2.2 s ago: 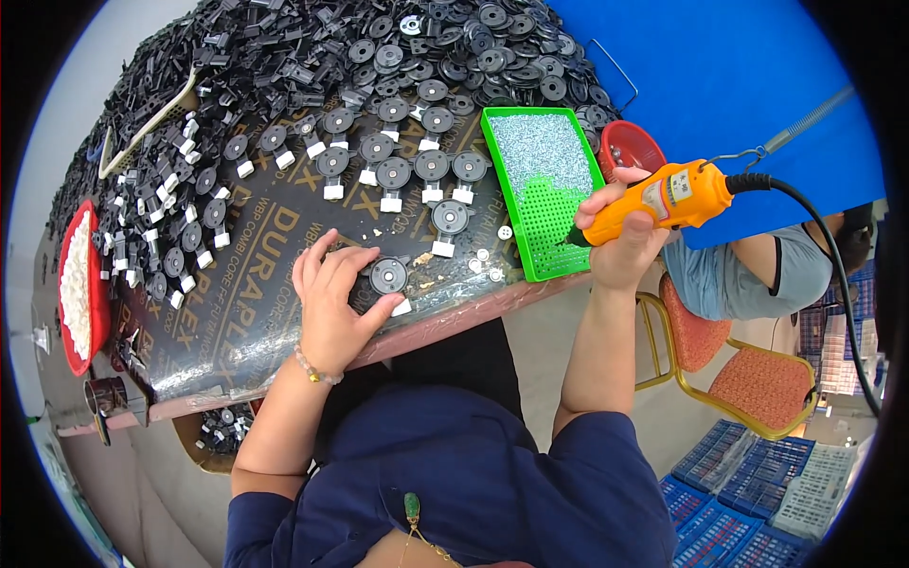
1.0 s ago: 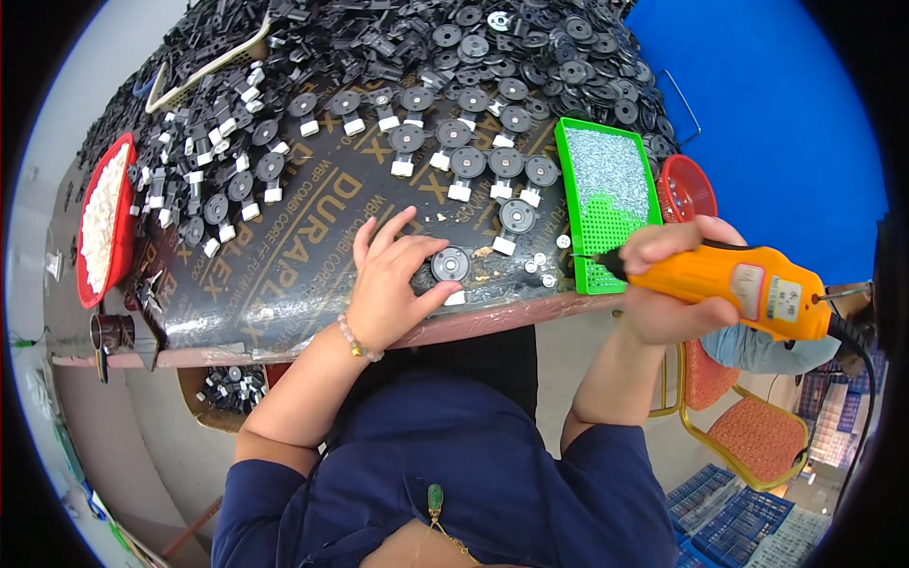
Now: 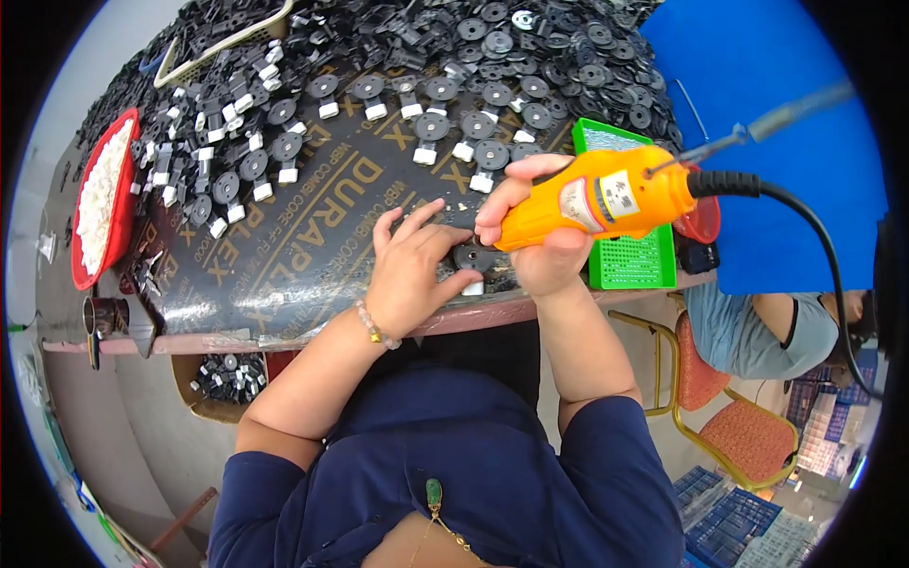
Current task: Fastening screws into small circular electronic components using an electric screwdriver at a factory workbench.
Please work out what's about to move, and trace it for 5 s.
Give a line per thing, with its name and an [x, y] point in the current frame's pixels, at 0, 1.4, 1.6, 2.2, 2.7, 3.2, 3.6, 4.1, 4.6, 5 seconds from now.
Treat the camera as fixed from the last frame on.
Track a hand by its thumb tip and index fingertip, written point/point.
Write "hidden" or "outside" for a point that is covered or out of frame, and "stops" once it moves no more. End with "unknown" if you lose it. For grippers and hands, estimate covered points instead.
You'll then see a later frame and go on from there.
orange electric screwdriver: [594, 199] [718, 303] [641, 268] [587, 243] [735, 279] [733, 266] [718, 252] [726, 263] [619, 223] [583, 210]
black disc component with white tab: [473, 258] [471, 258] [472, 258] [472, 259] [256, 252] stops
black disc component with white tab: [430, 128] [430, 128] [430, 128] [430, 128] [430, 128] [421, 139] [419, 227] [443, 256] [451, 256] [453, 257]
left hand: [473, 279]/[467, 238] [470, 282]/[469, 235] [470, 281]/[470, 238] [470, 281]/[471, 240] [276, 256]/[261, 223] [425, 154]/[421, 138] [420, 249]/[418, 221] [447, 280]/[440, 232] [451, 279]/[445, 236] [454, 281]/[448, 237]
right hand: [570, 242]/[517, 161] [729, 375]/[705, 240] [641, 338]/[576, 208] [562, 290]/[511, 210] [750, 324]/[721, 228] [740, 293]/[715, 223] [719, 276]/[693, 216] [732, 288]/[703, 220] [625, 277]/[552, 171] [569, 252]/[513, 168]

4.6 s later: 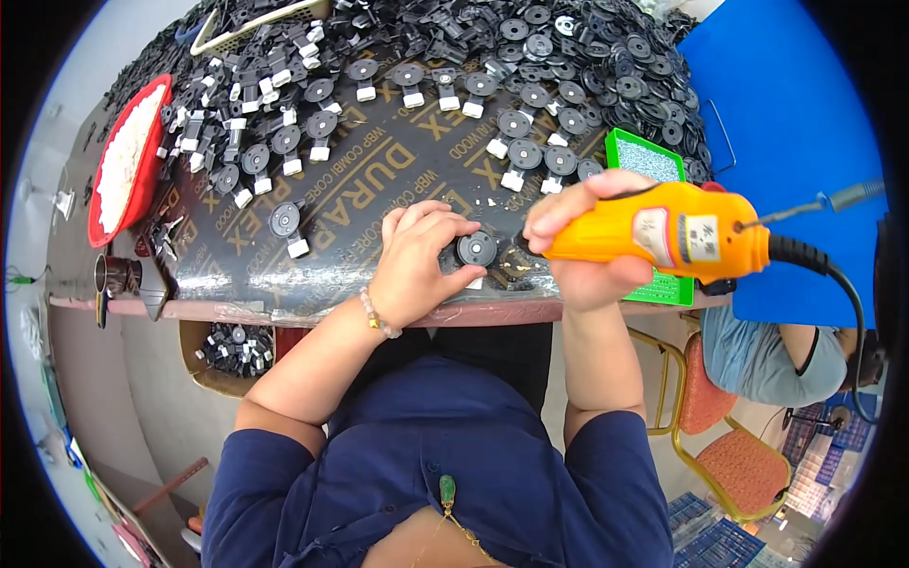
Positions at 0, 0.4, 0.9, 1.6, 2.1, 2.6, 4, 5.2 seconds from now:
orange electric screwdriver: [650, 231] [617, 215] [647, 222] [736, 280] [703, 298] [627, 237] [741, 305] [750, 337]
right hand: [652, 284]/[589, 174] [601, 254]/[551, 168] [646, 265]/[581, 168] [736, 294]/[721, 243] [711, 375]/[672, 227] [640, 292]/[560, 180] [745, 334]/[723, 255] [749, 392]/[747, 276]

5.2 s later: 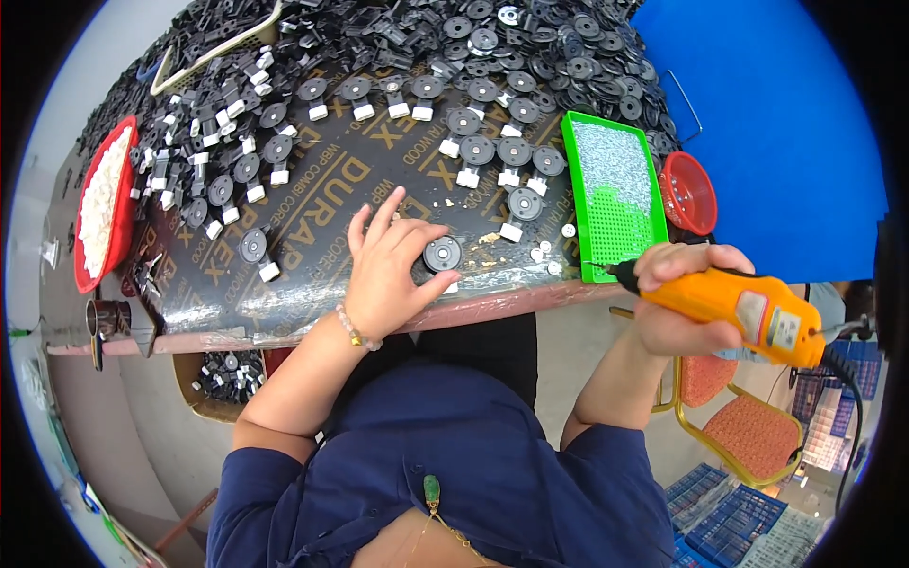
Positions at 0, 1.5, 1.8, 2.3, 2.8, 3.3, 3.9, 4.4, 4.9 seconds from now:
orange electric screwdriver: [727, 305] [630, 227] [660, 231] [649, 236] [660, 238] [668, 243] [704, 272] [727, 283] [721, 259]
black disc component with white tab: [442, 254] [393, 264] [238, 279] [229, 280] stops
black disc component with white tab: [220, 189] [220, 189] [220, 189] [220, 189] [226, 196] [339, 230] [412, 227] stops
black disc component with white tab: [196, 212] [196, 212] [196, 212] [196, 212] [200, 217] [294, 240] [367, 234] stops
black bracket with white tab: hidden hidden hidden hidden hidden [320, 189] [413, 175] [196, 96] hidden
left hand: [447, 276]/[440, 232] [411, 278]/[397, 240] [263, 288]/[241, 258] [266, 217]/[224, 188] [270, 225]/[230, 194] [390, 299]/[342, 229] [399, 198]/[391, 165] [217, 119]/[208, 102] [413, 256]/[413, 206]
right hand: [733, 363]/[716, 242] [666, 298]/[560, 155] [696, 278]/[628, 169] [678, 284]/[613, 178] [689, 280]/[631, 179] [691, 287]/[637, 184] [720, 313]/[679, 216] [742, 326]/[709, 231] [725, 284]/[699, 211]

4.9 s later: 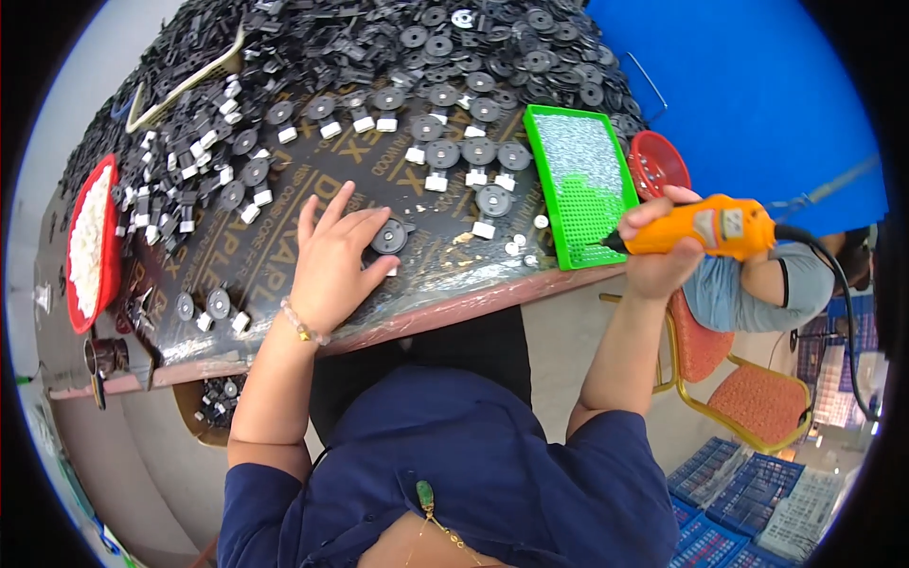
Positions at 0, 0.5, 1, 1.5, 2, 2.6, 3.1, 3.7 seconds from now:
orange electric screwdriver: [696, 230] [690, 224] [712, 240] [548, 186] [518, 190] [689, 215] [669, 221] [632, 232]
black disc component with white tab: [389, 237] [428, 246] [430, 253] [435, 254] stops
left hand: [393, 264]/[387, 215] [431, 268]/[421, 227] [437, 271]/[422, 236] [438, 274]/[426, 239] [438, 276]/[428, 239] [448, 269]/[427, 233] stops
right hand: [702, 253]/[669, 186] [685, 242]/[659, 189] [715, 265]/[680, 190] [532, 231]/[477, 153] [481, 232]/[452, 173] [684, 226]/[666, 184] unknown

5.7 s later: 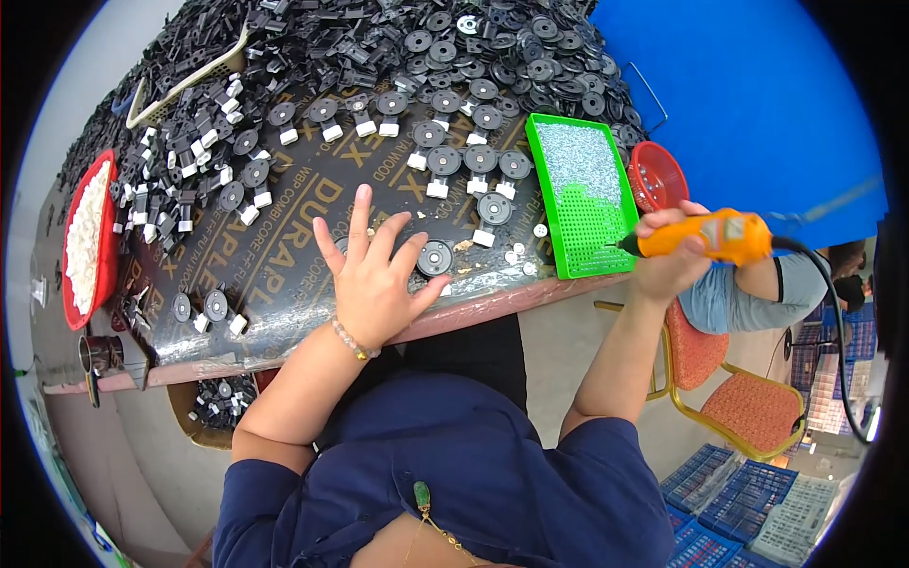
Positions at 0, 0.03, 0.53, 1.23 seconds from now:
orange electric screwdriver: [700, 237] [705, 242] [555, 243] [538, 240]
right hand: [707, 245]/[686, 204] [714, 250]/[692, 205] [543, 299]/[493, 201] [513, 295]/[470, 203]

